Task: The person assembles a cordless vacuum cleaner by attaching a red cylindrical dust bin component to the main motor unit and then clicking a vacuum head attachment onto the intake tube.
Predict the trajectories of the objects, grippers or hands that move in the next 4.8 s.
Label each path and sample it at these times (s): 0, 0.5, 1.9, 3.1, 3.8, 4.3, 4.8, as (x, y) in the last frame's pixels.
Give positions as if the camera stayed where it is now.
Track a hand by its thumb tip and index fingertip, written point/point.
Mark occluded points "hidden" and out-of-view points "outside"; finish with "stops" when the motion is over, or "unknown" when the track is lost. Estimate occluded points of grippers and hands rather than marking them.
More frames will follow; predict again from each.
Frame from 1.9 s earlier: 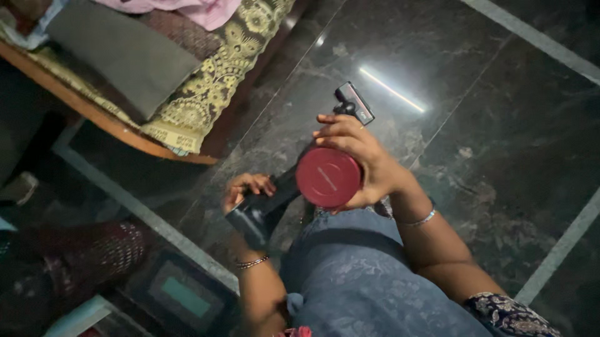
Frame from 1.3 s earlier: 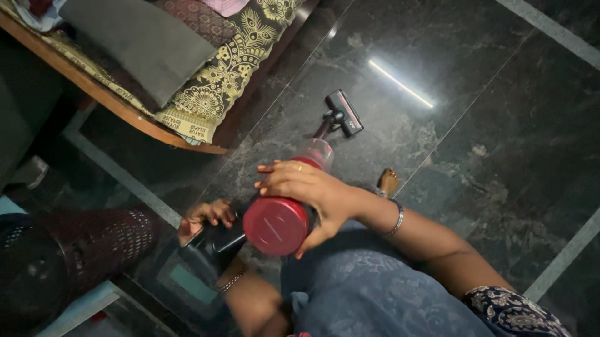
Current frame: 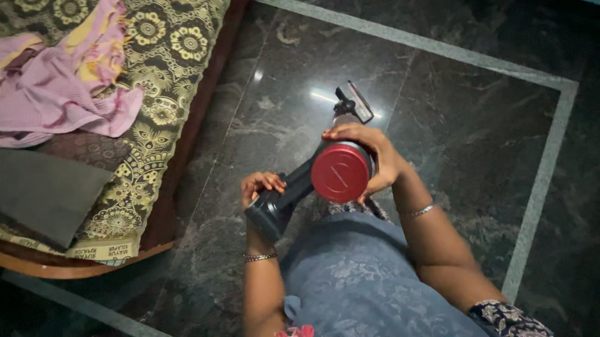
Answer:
red and black cordless stick vacuum: (336, 171) (304, 208) (231, 318) (362, 230) outside outside (264, 316)
left hand: (251, 185)/(271, 189) (221, 222)/(242, 226) outside (278, 257)/(296, 254) outside outside (175, 319)/(213, 292)
right hand: (362, 206)/(334, 140) (325, 241)/(297, 177) outside/(202, 312) (394, 265)/(365, 198) outside outside outside/(238, 313)

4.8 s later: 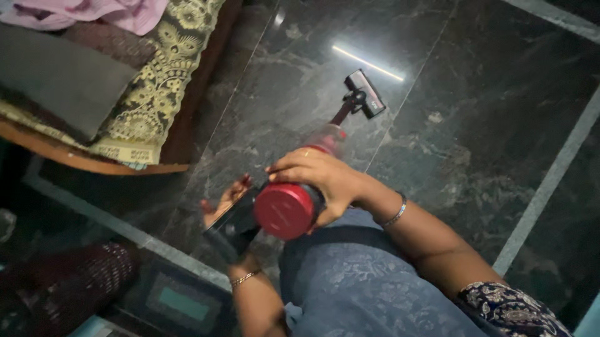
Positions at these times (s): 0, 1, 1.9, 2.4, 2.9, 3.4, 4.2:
red and black cordless stick vacuum: (290, 200) (373, 138) (272, 218) (286, 234) (275, 276) (238, 291) (137, 336)
left hand: (199, 199)/(236, 183) (299, 139)/(332, 142) (223, 209)/(255, 211) (227, 225)/(259, 227) (212, 266)/(245, 264) (175, 278)/(206, 279) (81, 328)/(105, 312)
right hand: (311, 232)/(274, 178) (380, 166)/(385, 100) (274, 254)/(258, 207) (290, 280)/(279, 228) (284, 328)/(269, 281) outside/(221, 302) outside

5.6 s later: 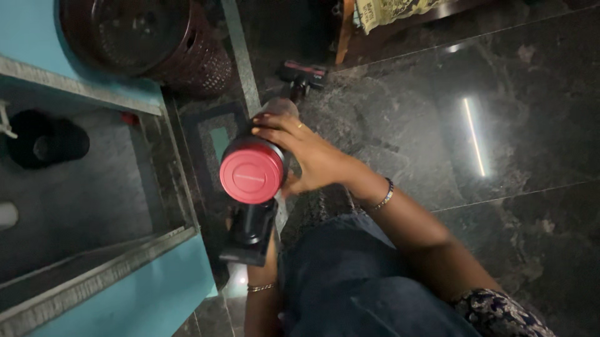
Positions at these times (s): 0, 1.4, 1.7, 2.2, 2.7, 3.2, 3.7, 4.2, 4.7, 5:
red and black cordless stick vacuum: (256, 167) (280, 51) (309, 10) outside outside outside outside outside outside outside
left hand: (234, 198)/(248, 136) (282, 103)/(300, 97) (304, 68)/(320, 62) (304, 17)/(320, 9) outside outside outside outside outside outside
right hand: (282, 203)/(256, 132) (289, 42)/outside outside outside outside outside outside outside outside outside

